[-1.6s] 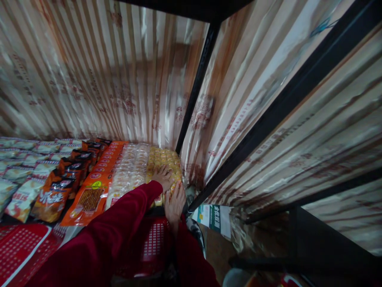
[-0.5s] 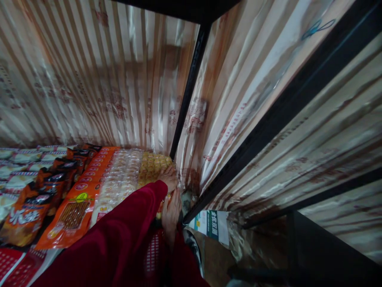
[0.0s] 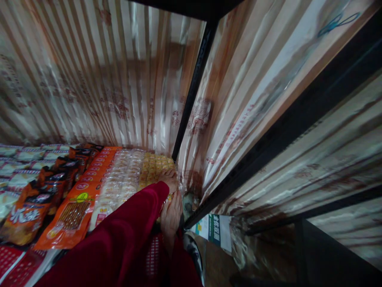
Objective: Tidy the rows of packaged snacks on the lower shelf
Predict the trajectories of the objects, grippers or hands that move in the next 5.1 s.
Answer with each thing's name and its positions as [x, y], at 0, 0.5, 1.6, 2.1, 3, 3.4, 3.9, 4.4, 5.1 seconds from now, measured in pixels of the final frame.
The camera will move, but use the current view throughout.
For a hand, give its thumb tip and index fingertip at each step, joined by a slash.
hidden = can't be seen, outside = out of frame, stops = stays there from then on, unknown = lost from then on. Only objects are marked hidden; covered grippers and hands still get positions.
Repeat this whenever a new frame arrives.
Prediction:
left hand: [179, 182]/[178, 176] [181, 181]/[180, 173] [108, 240]/[109, 218] [105, 241]/[109, 219] [104, 242]/[110, 218] [102, 242]/[109, 217] [72, 236]/[82, 213] [54, 238]/[69, 214] [95, 241]/[105, 217]
right hand: [168, 202]/[176, 192] [168, 201]/[176, 191] [124, 226]/[123, 214] [122, 227]/[120, 215] [115, 232]/[110, 216] [115, 233]/[111, 216] [92, 228]/[92, 209] [75, 214]/[76, 199] [118, 218]/[125, 201]

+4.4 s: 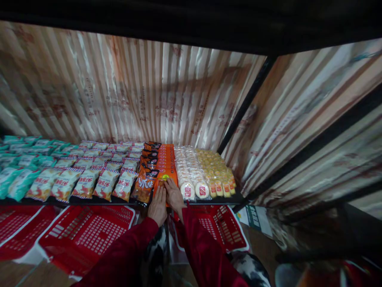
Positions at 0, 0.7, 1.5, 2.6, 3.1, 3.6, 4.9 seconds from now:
left hand: [161, 205]/[165, 190] [187, 209]/[191, 193] [202, 207]/[204, 196] [203, 208]/[203, 195] [204, 209]/[201, 195] [185, 214]/[183, 201] [68, 229]/[80, 212]
right hand: [167, 191]/[164, 181] [198, 195]/[201, 183] [223, 191]/[232, 184] [231, 188]/[234, 182] [212, 199]/[211, 187] [189, 211]/[193, 193] unknown

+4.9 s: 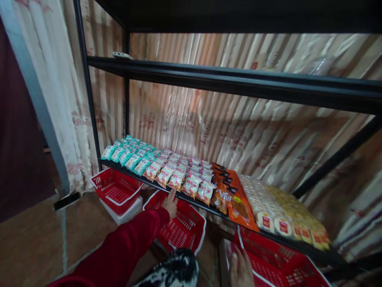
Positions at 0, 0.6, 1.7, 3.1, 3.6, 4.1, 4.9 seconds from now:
smartphone in a white case: [122, 55] [122, 55] [122, 55] [122, 55] hidden hidden [104, 54]
left hand: [174, 209]/[177, 201] [134, 191]/[138, 184] [127, 171]/[132, 165] unknown

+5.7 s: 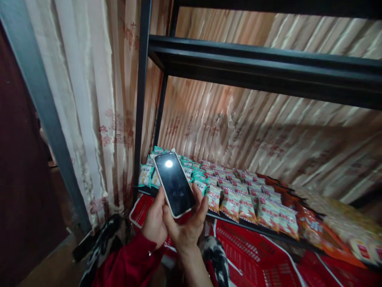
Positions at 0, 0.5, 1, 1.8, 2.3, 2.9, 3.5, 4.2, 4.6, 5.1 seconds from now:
smartphone in a white case: [174, 184] [162, 197] [157, 201] [162, 203] [159, 206] [160, 209] [163, 210] stops
left hand: [166, 186]/[179, 181] [150, 193]/[170, 194] [145, 197]/[158, 193] [149, 199]/[163, 196] [144, 199]/[166, 198] [145, 202]/[163, 199] [149, 203]/[165, 200] stops
right hand: [167, 205]/[206, 198] [188, 217]/[192, 196] [181, 218]/[174, 198] [185, 215]/[177, 201] [197, 213]/[189, 200] [201, 223]/[181, 207] [191, 229]/[169, 212] [187, 233]/[165, 216] [184, 233]/[164, 216] [184, 238]/[165, 218]

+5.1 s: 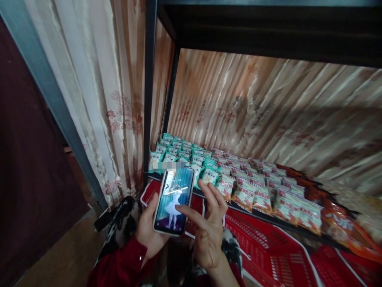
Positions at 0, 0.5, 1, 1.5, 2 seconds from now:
smartphone in a white case: [174, 199] [174, 198] [172, 194] [174, 191] [174, 195]
left hand: [160, 191]/[176, 192] [160, 190]/[178, 189] [159, 186]/[176, 185] [162, 183]/[177, 182] [161, 186]/[177, 185]
right hand: [201, 234]/[178, 209] [201, 230]/[178, 207] [203, 222]/[178, 200] [202, 218]/[179, 197] [197, 219]/[176, 199]

